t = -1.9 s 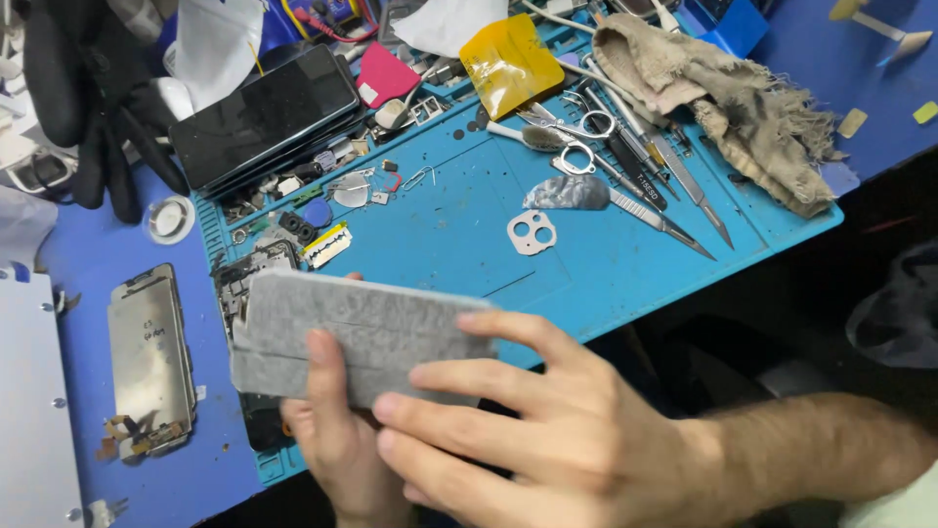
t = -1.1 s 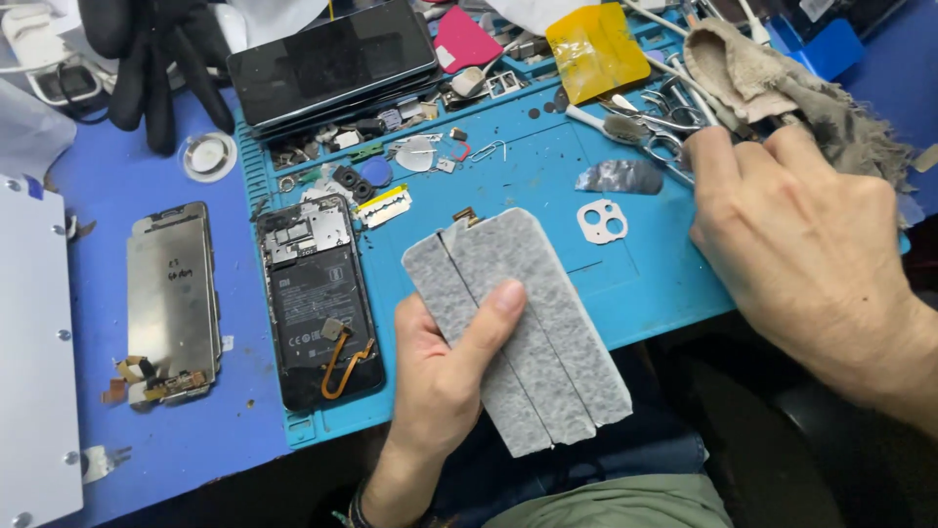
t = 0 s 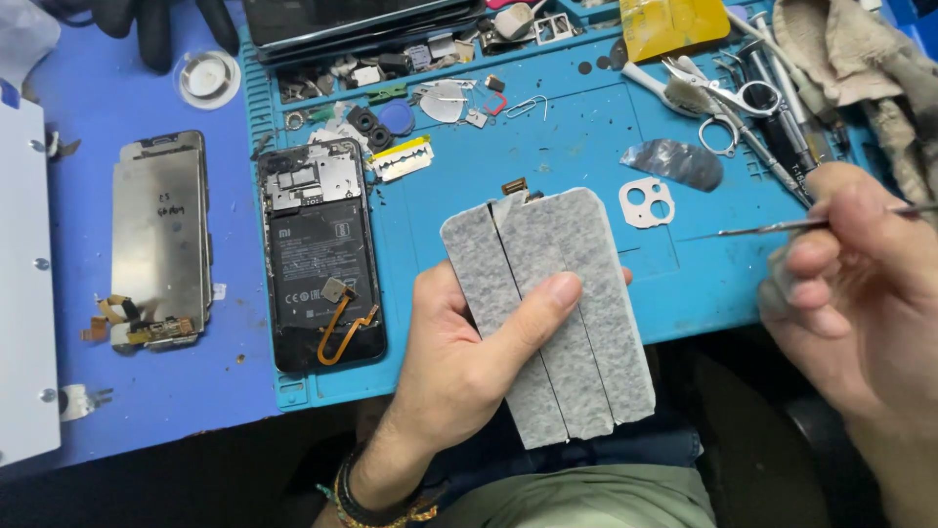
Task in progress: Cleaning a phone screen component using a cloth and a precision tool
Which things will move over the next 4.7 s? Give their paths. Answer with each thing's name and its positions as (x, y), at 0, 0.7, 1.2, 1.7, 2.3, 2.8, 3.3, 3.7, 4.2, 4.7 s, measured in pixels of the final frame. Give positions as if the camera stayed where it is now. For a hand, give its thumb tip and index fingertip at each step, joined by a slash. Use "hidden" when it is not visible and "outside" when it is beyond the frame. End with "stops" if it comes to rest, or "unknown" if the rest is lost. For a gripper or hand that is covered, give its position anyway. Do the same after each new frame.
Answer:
gray tape-covered phone screen: (550, 318) (550, 314) (551, 315) (540, 320) (532, 354) (528, 370) (525, 359) (523, 364) (530, 356) (531, 357)
metal scalpel: (835, 220) (782, 290) (816, 276) (835, 268) (772, 269) (639, 271) (635, 248) (656, 255) (674, 247) (637, 255)
left hand: (573, 284)/(593, 260) (572, 287)/(596, 250) (568, 289)/(601, 255) (555, 291)/(590, 248) (545, 274)/(552, 297) (542, 285)/(570, 257) (542, 284)/(569, 232) (545, 285)/(570, 282) (553, 281)/(589, 251) (562, 292)/(593, 258)
right hand: (839, 206)/(833, 226) (800, 343)/(810, 360) unknown

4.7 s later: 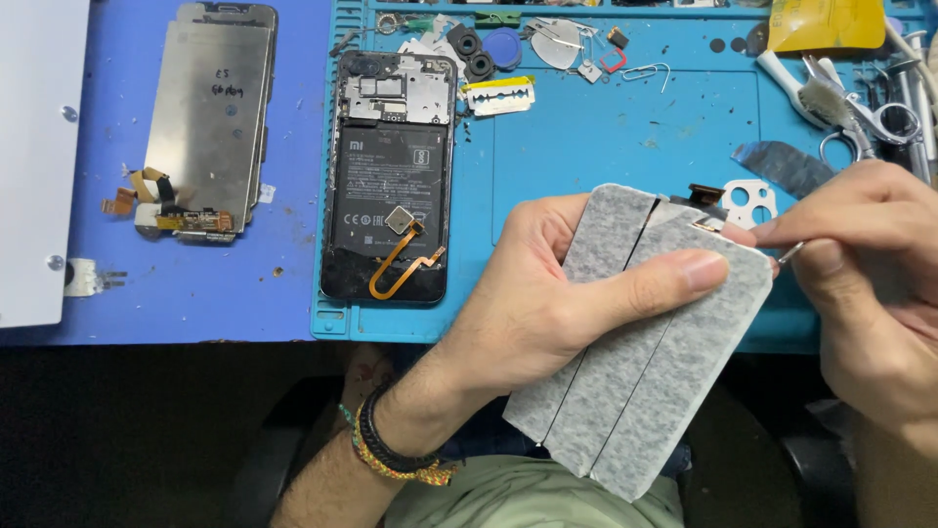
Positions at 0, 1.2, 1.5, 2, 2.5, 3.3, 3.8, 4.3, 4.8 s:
gray tape-covered phone screen: (639, 337) (647, 352) (641, 342) (636, 349) (630, 347) (626, 347) (630, 348) (616, 347) (611, 351)
metal scalpel: (796, 251) (920, 237) (792, 256) (786, 265) (852, 235) (831, 276) (788, 269) (767, 283) (747, 296)
left hand: (715, 272)/(737, 244) (710, 267)/(733, 241) (704, 259)/(713, 236) (702, 265)/(706, 253) (685, 251)/(697, 240) (682, 264)/(691, 248) (697, 265)/(704, 257) (665, 251)/(682, 232) (657, 250)/(668, 246)
right hand: (809, 249)/(755, 233) (887, 242)/(818, 236) (810, 255)/(771, 249) (796, 263)/(754, 260) (879, 236)/(817, 230) (870, 260)/(821, 254) (797, 264)/(769, 248) (909, 263)/(870, 220) (750, 285)/(728, 275)

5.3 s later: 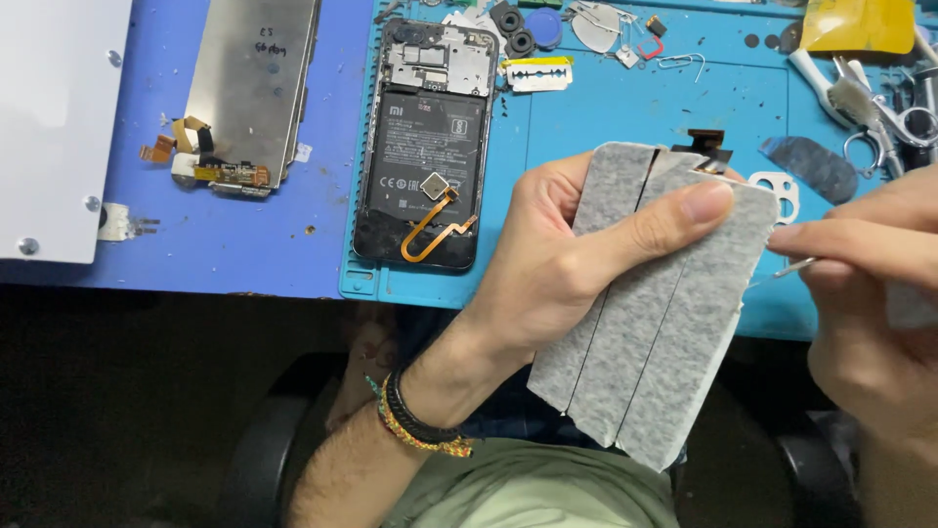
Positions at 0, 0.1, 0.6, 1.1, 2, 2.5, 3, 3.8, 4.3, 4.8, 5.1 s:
gray tape-covered phone screen: (654, 302) (652, 304) (653, 309) (641, 301) (628, 276) (605, 278) (624, 279) (651, 270) (693, 168) (690, 179) (657, 163)
metal scalpel: (800, 265) (775, 275) (829, 297) (734, 356) (764, 280) (758, 315) (729, 301) (826, 228) (820, 235) (764, 245) (764, 265)
left hand: (709, 206)/(722, 195) (711, 209)/(722, 195) (711, 212)/(725, 202) (686, 186)/(703, 193) (666, 166)/(683, 166) (624, 165)/(628, 196) (664, 174)/(680, 171) (710, 200)/(704, 206) (694, 185)/(695, 169) (686, 190)/(692, 185) (654, 167)/(679, 155)
right hand: (828, 257)/(781, 242) (794, 269)/(760, 247) (856, 285)/(803, 269) (774, 325)/(739, 314) (789, 263)/(752, 254) (779, 297)/(760, 294) (738, 274)/(716, 281) (702, 253)/(721, 264) (860, 236)/(802, 170) (777, 235)/(758, 221) (793, 245)/(767, 252)

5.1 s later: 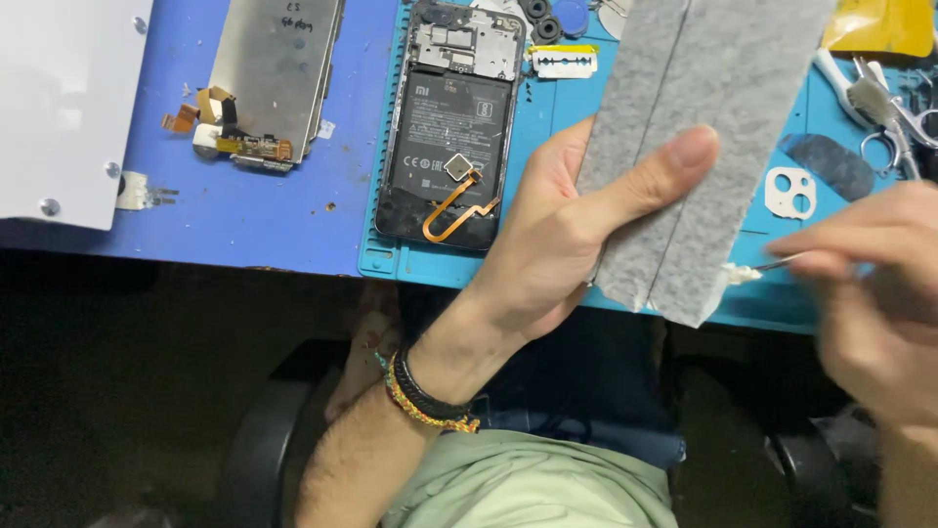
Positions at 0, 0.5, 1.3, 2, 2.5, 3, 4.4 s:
gray tape-covered phone screen: (701, 147) (710, 150) (711, 147) (679, 123) (682, 132) (681, 138) (693, 132)
metal scalpel: (784, 261) (764, 243) (764, 258) (757, 257) (752, 256) (849, 252) (869, 186)
left hand: (702, 149)/(719, 141) (706, 155)/(716, 146) (717, 152)/(718, 145) (696, 133)/(703, 107) (694, 138)/(703, 128) (696, 141)/(708, 126) (708, 159)/(715, 119)
right hand: (816, 241)/(787, 249) (779, 236)/(759, 223) (781, 246)/(768, 223) unknown

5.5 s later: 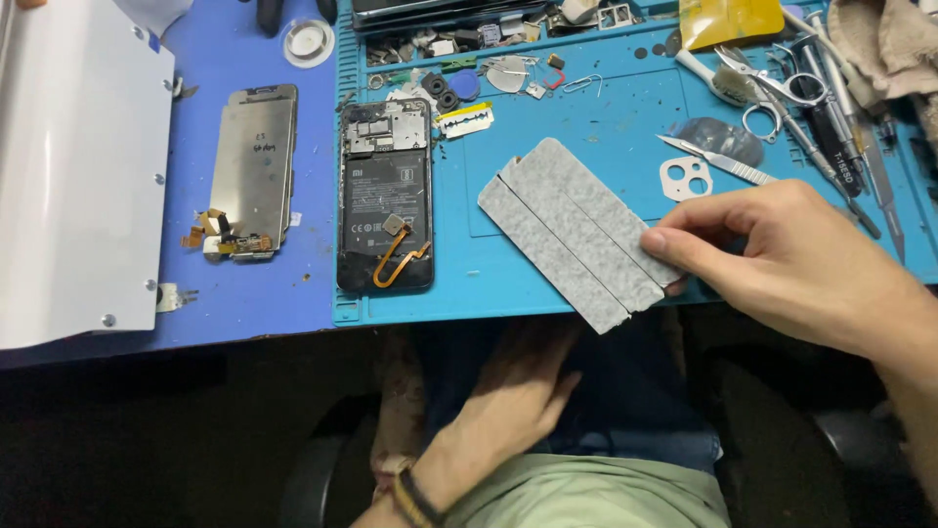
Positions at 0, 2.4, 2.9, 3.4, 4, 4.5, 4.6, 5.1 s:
right hand: (645, 240)/(665, 284) (509, 173)/(506, 147) (506, 159)/(513, 147) (543, 99)/(547, 91) (524, 169)/(536, 162) (542, 170)/(538, 168) (537, 170)/(537, 169) (577, 128)/(559, 122)

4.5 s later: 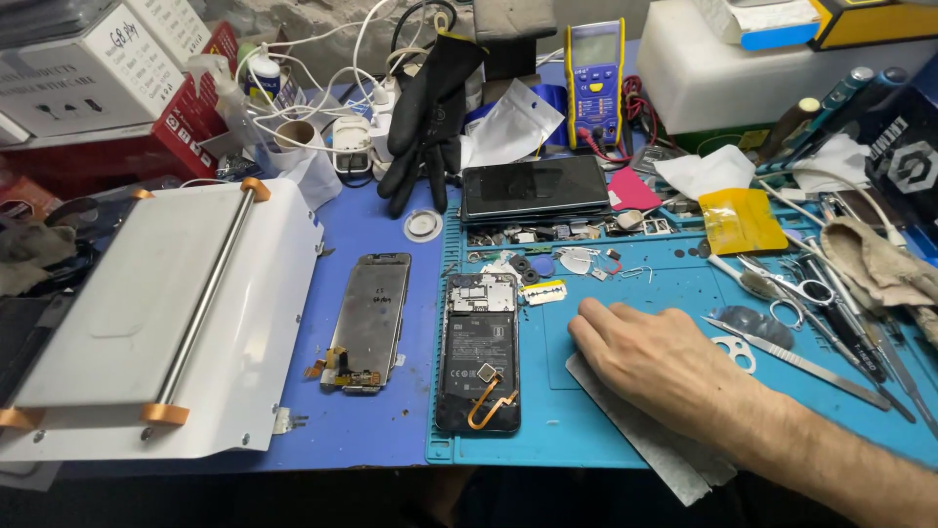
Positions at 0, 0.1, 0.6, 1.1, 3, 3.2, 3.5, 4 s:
frayed beige cloth: (888, 273) (888, 273) (888, 273) (888, 273) hidden outside outside outside
left hand: (531, 438)/(526, 434) (529, 431)/(525, 427) (551, 401)/(546, 399) outside unknown
right hand: (602, 350)/(599, 348) (598, 350)/(599, 349) (636, 326)/(622, 322) unknown

